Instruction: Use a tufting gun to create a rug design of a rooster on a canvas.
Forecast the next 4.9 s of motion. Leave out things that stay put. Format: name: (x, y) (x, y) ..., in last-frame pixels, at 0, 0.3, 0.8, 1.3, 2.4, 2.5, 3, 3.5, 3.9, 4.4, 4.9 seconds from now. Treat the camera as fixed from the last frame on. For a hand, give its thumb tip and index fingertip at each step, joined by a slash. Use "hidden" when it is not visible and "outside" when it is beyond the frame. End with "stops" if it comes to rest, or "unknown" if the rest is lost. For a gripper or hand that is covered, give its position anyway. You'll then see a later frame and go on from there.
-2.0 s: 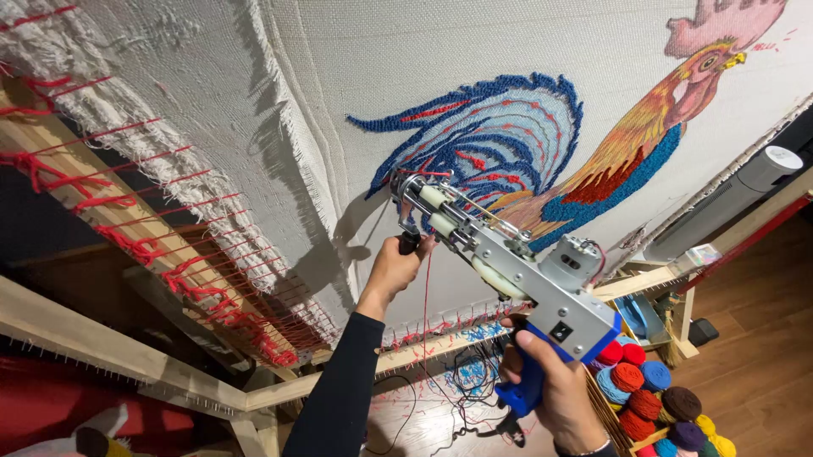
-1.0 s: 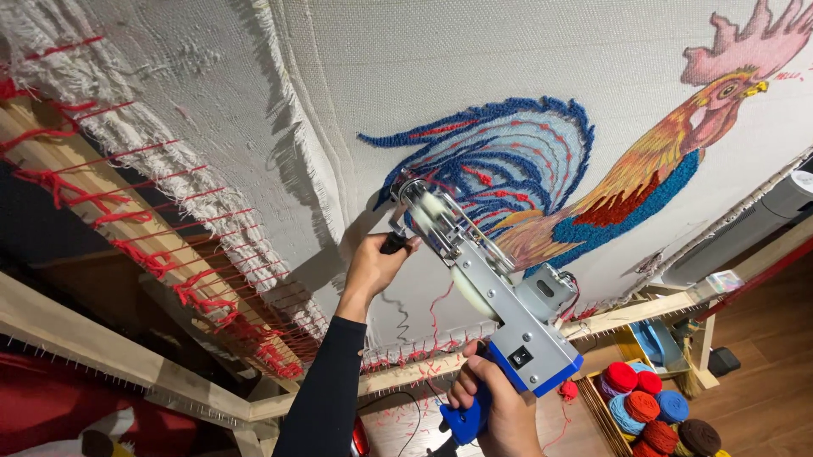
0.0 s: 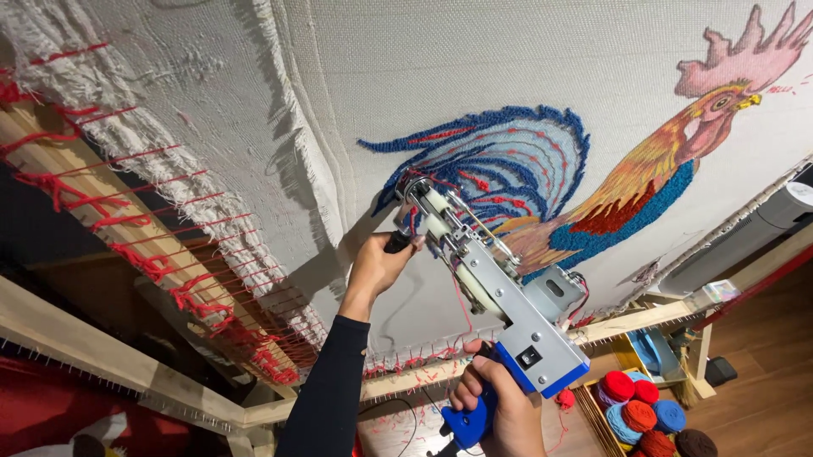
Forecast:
silver and blue tufting gun: (495, 281) (497, 280) (498, 283) (504, 273) (504, 272) (506, 272) (511, 272) (505, 279) (516, 273) (521, 261) (519, 264)
red yarn strand: (462, 307) (439, 304) (439, 306) (451, 300) (460, 292) (440, 295) (469, 298) (453, 296) (438, 295) (443, 294) (452, 295)
left hand: (423, 240)/(412, 249) (424, 239)/(413, 247) (431, 237)/(418, 248) (422, 235)/(406, 244) (426, 230)/(413, 242) (429, 229)/(412, 240) (432, 227)/(412, 242) (437, 224)/(421, 241) (436, 223)/(423, 237) (429, 221)/(411, 235) (433, 220)/(415, 236)
right hand: (481, 359)/(469, 348) (482, 359)/(474, 352) (483, 361)/(477, 349) (489, 356)/(478, 345) (487, 357)/(479, 348) (488, 357)/(480, 346) (495, 358)/(483, 340) (494, 359)/(493, 345) (502, 357)/(493, 340) (503, 351)/(495, 342) (504, 350)/(494, 338)

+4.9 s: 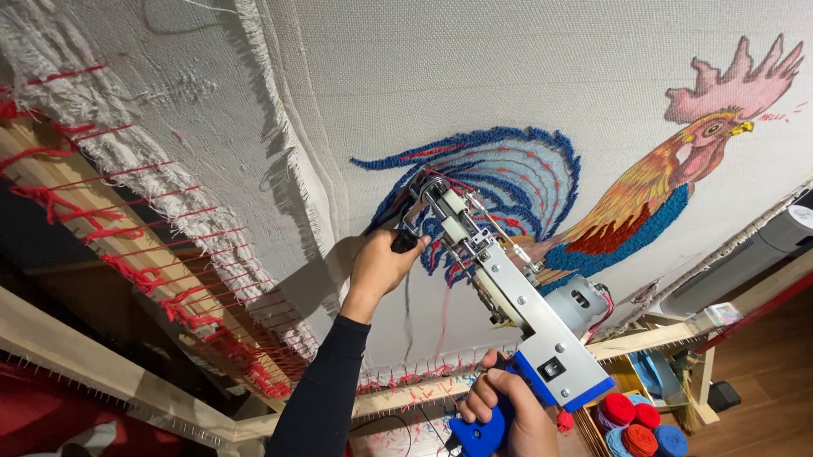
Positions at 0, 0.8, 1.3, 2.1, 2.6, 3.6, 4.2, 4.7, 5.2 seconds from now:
silver and blue tufting gun: (512, 286) (521, 286) (521, 283) (530, 286) (537, 275) (536, 277) (542, 277) (549, 272) (555, 273)
red yarn strand: (445, 315) (465, 317) (469, 313) (461, 318) (451, 317) (412, 326) (477, 335) (493, 332) (502, 318)
left hand: (428, 239)/(410, 254) (437, 235)/(414, 249) (436, 233)/(419, 242) (451, 230)/(433, 244) (437, 228)/(417, 240) (446, 226)/(429, 231) (452, 227)/(429, 234) (452, 224)/(425, 237) (455, 224)/(430, 228)
right hand: (495, 372)/(485, 360) (502, 369)/(492, 356) (505, 366)/(497, 356) (511, 366)/(508, 355) (514, 363)/(506, 354) (514, 365)/(500, 347) (522, 366)/(510, 350) (526, 362)/(515, 350) (529, 365)/(521, 352)

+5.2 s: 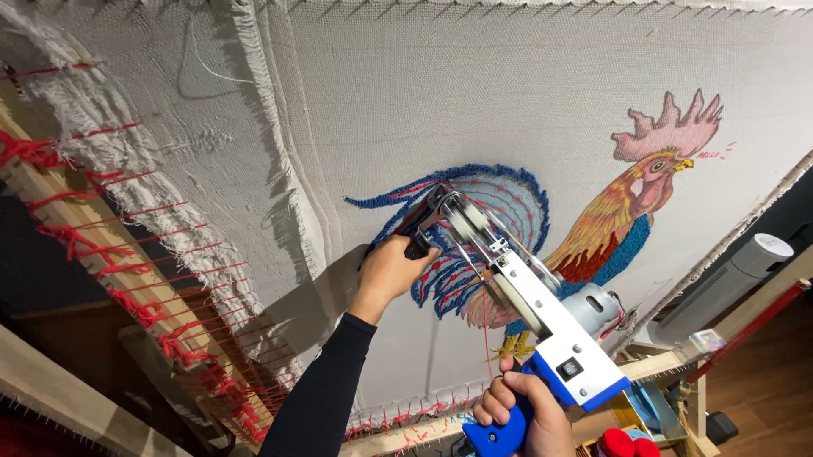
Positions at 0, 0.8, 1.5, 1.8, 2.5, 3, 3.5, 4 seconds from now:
silver and blue tufting gun: (530, 289) (532, 291) (537, 285) (538, 287) (533, 285) (539, 283) (548, 284) (549, 286)
left hand: (439, 250)/(417, 256) (449, 247)/(431, 256) (429, 242)/(409, 246) (433, 243)/(416, 243) (435, 239)/(413, 247) (436, 235)/(419, 242) (439, 235)/(425, 235) (441, 234)/(427, 230)
right hand: (512, 376)/(505, 365) (516, 374)/(507, 359) (515, 364)/(505, 354) (516, 366)/(505, 357) (513, 367)/(504, 356) (521, 359)/(512, 350) (533, 357)/(522, 348) (536, 359)/(526, 351)

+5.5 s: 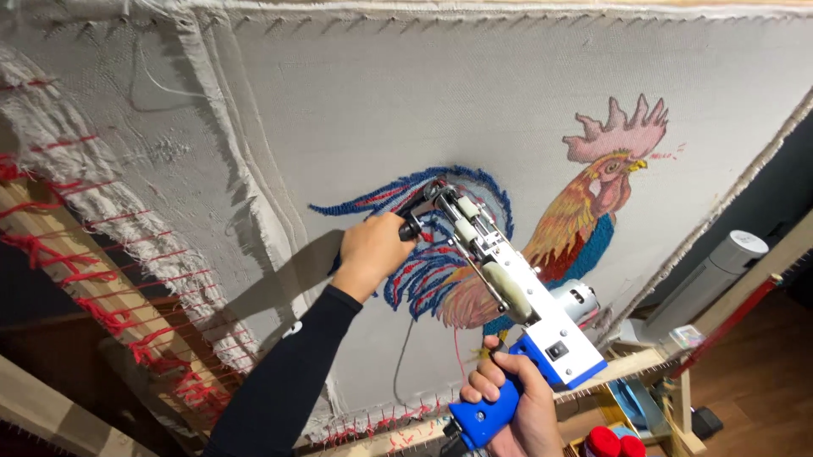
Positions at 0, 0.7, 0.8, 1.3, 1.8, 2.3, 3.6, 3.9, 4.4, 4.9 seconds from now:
silver and blue tufting gun: (517, 282) (516, 286) (516, 286) (518, 288) (523, 286) (521, 288) (526, 290) (526, 296) (526, 299) (522, 302)
left hand: (416, 238)/(404, 236) (410, 235)/(394, 221) (411, 234)/(395, 222) (415, 237)/(404, 228) (417, 234)/(403, 221) (415, 228)/(404, 216) (424, 237)/(408, 223) (430, 241)/(414, 232) (418, 222)/(415, 220) (416, 225)/(413, 223)
right hand: (501, 357)/(489, 344) (508, 351)/(499, 344) (506, 351)/(498, 346) (502, 355)/(493, 347) (515, 347)/(506, 342) (518, 348)/(510, 344) (516, 355)/(503, 343) (510, 362)/(501, 352) (526, 356)/(518, 349) (524, 363)/(516, 357)

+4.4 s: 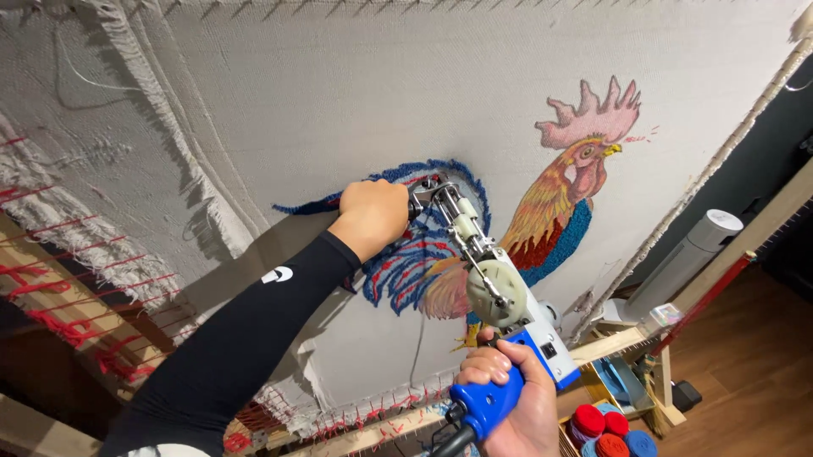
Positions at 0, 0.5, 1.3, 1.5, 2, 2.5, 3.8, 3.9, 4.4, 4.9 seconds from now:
silver and blue tufting gun: (503, 286) (499, 289) (541, 329) (553, 332) (589, 319) (608, 313) (557, 306) (558, 304) (547, 305) (544, 305)
red yarn strand: hidden hidden (502, 350) (521, 357) (538, 342) (536, 333) (475, 341) (476, 341) (472, 342) (462, 343)
left hand: (394, 212)/(392, 210) (392, 216)/(390, 214) (449, 269)/(432, 264) (456, 276)/(439, 274) (486, 272)/(487, 272) (480, 196)/(491, 198) (333, 239)/(348, 242) (334, 243)/(345, 243) (354, 281)/(351, 279) (333, 246)/(329, 247)
right hand: (503, 343)/(494, 335) (501, 349)/(493, 344) (539, 407)/(519, 379) (551, 411)/(530, 382) (586, 405)/(559, 375) (609, 404)/(580, 372) (584, 392)/(556, 360) (586, 389)/(561, 358) (573, 389)/(549, 358) (570, 388)/(549, 358)

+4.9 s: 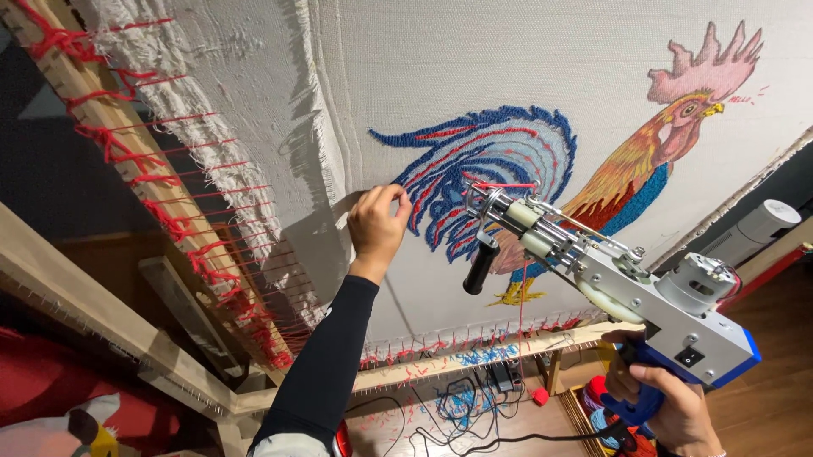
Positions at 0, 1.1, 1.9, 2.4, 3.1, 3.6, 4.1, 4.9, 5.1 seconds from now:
silver and blue tufting gun: (619, 284) (627, 303) (589, 266) (449, 229) (462, 246) (512, 262) (543, 295) (530, 300) (528, 301)
red yarn strand: (521, 311) (532, 328) (509, 334) (569, 334) (438, 336) (427, 335) (434, 341) (422, 328) (420, 329)
left hand: (404, 194)/(400, 195) (529, 287)/(516, 297) (486, 268)/(484, 280) (388, 254)/(389, 262) (405, 259)/(394, 277) (433, 269)/(435, 271) (453, 277)/(456, 281) (439, 269)/(442, 269) (439, 269)/(443, 270)
right hand: (638, 370)/(614, 338) (668, 397)/(634, 356) (516, 375)/(523, 383) outside (718, 324)/(701, 297) (580, 320)/(552, 312) (570, 348)/(558, 340) (541, 358)/(534, 357) (540, 357)/(535, 356)

